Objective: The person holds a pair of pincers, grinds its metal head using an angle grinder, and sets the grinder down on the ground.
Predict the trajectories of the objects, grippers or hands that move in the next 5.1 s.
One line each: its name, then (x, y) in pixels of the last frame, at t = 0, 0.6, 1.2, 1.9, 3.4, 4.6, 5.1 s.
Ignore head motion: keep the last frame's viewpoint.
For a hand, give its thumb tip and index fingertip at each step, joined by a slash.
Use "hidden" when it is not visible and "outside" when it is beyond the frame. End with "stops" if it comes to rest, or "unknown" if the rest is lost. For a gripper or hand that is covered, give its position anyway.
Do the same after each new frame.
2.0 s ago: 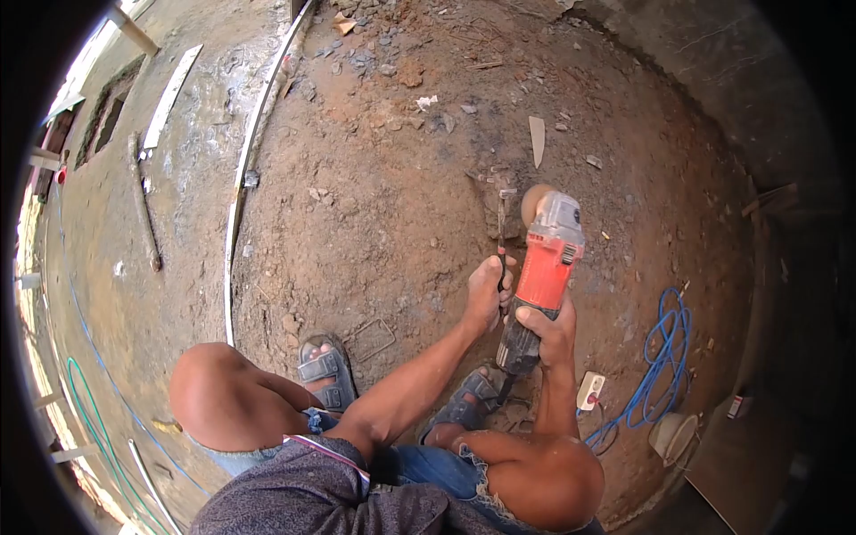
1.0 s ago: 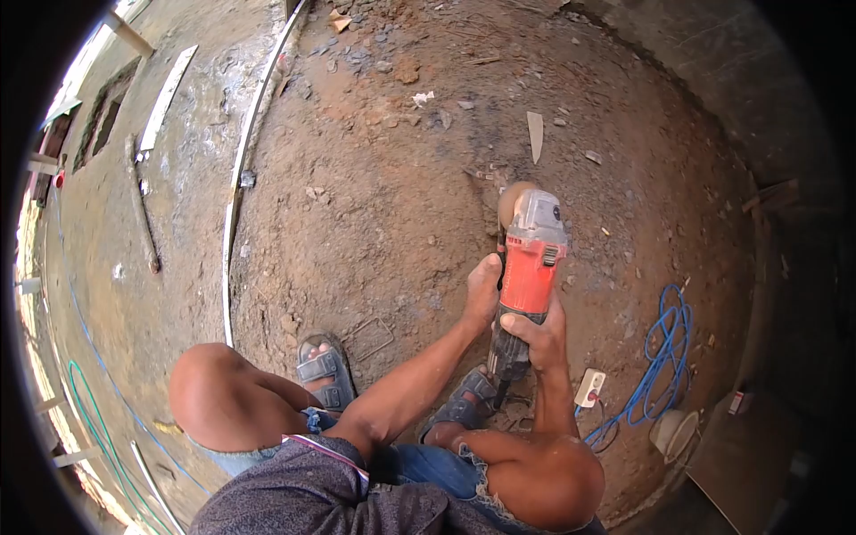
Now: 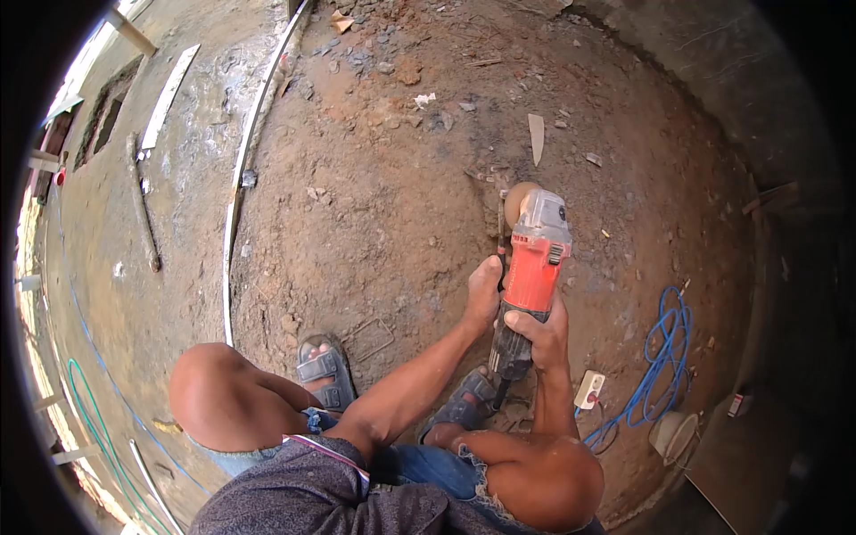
red angle grinder: (532, 277) (530, 276) (563, 286) (596, 296) (579, 293) (610, 323) (612, 321)
long-handled metal pincers: (502, 231) (502, 236) (486, 245) (452, 216) (395, 204) stops
left hand: (493, 257)/(511, 262) (495, 256)/(511, 261) (478, 261)/(495, 273) (458, 243)/(471, 248) (586, 314)/(586, 303) (414, 340)/(408, 316) (406, 358)/(404, 333)

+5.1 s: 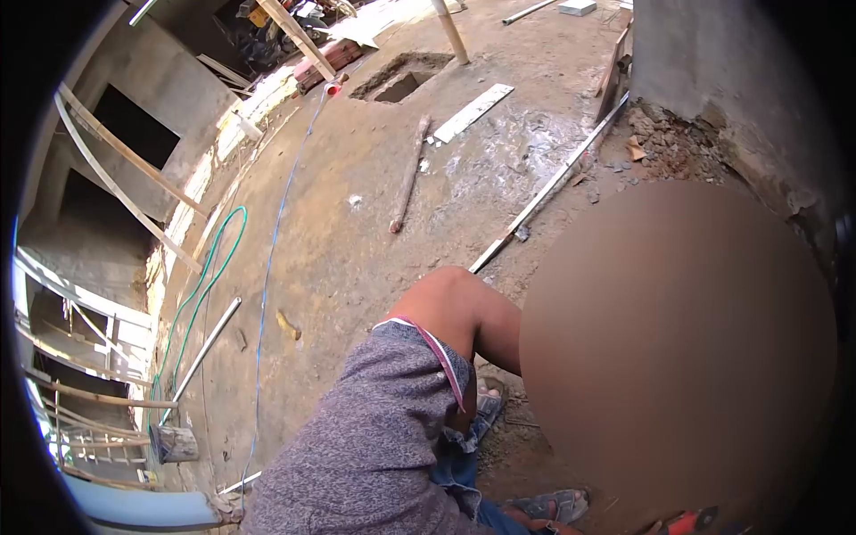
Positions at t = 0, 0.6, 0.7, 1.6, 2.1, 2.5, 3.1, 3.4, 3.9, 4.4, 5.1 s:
left hand: (555, 442)/(563, 425) (557, 441)/(563, 425) (563, 435)/(569, 419) (647, 328)/(650, 317) (658, 503)/(668, 502) outside outside outside (569, 445)/(574, 441) (373, 343)/(370, 337) unknown
right hand: (669, 498)/(682, 512) (659, 528)/outside (661, 526)/outside outside outside outside outside outside (642, 442)/(650, 431) (636, 349)/(644, 347) unknown

